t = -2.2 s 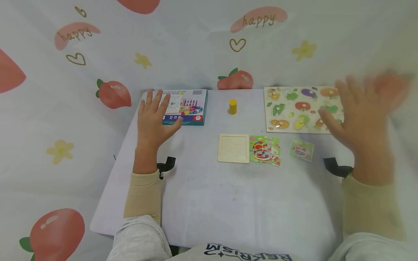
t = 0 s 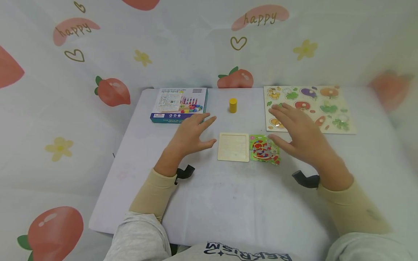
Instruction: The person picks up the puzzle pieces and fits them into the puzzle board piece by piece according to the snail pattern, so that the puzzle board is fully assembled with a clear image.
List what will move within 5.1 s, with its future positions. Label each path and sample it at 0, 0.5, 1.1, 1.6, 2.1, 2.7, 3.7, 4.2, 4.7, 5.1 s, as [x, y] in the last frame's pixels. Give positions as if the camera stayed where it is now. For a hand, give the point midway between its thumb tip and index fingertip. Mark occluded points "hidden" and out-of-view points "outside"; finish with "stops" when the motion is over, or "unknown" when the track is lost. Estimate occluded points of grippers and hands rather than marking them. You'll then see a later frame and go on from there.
green corner puzzle piece with pink flower: [254, 138] [254, 138] [254, 138] [254, 138] [254, 138] [254, 138] [253, 137] [254, 137] [255, 133] [258, 129]
left hand: [214, 129] [218, 135] [220, 141] [220, 145] stops
right hand: [269, 124] [263, 128] [260, 127] [254, 131] [252, 134] [253, 137] [253, 138] [254, 140] [256, 137] [259, 132]

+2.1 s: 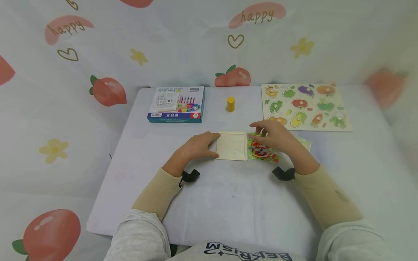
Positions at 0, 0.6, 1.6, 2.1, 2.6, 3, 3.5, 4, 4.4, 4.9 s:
green corner puzzle piece with pink flower: [251, 136] [251, 136] [252, 136] [252, 136] [254, 132] [257, 128] [253, 125] [243, 124] [234, 126] [226, 129]
right hand: [250, 133] [251, 136] [251, 137] [252, 139] [254, 135] [258, 131] [255, 128] [245, 126] [234, 128] [226, 131]

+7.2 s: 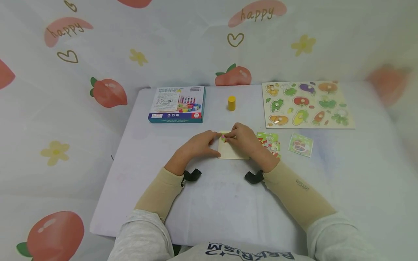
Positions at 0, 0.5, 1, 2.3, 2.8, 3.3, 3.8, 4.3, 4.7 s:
right hand: [223, 138] [224, 131] [235, 125] [277, 112] [277, 118] [268, 128] [262, 136] stops

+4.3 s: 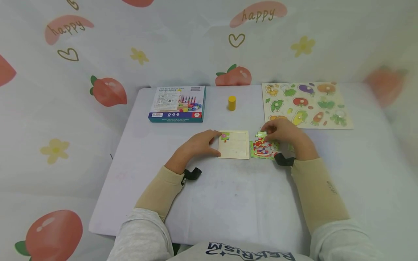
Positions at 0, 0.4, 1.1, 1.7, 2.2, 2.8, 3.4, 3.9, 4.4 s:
green edge puzzle piece with red tab: [262, 135] [261, 135] [262, 134] [268, 124] [265, 121] [249, 126] [236, 129] [232, 133] [232, 136]
right hand: [262, 137] [262, 138] [263, 136] [269, 125] [267, 123] [250, 129] [236, 132] [232, 135] [233, 136]

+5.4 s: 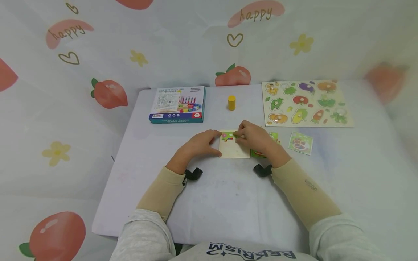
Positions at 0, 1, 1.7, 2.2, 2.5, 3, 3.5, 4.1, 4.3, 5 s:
right hand: [233, 138] [242, 126] [269, 118] [287, 118] [288, 121] [285, 126] [278, 134] [276, 136] [276, 136] [275, 130]

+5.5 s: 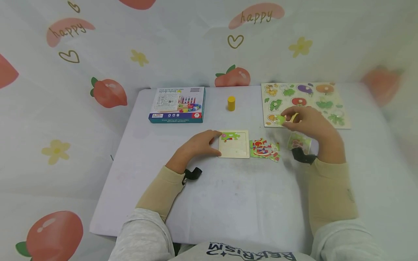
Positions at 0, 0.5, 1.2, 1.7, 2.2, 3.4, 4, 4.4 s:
light green corner puzzle piece: [281, 120] [281, 116] [265, 122] [249, 128] [244, 131] [242, 135] stops
right hand: [282, 121] [285, 117] [269, 124] [252, 129] [246, 132] [240, 136] stops

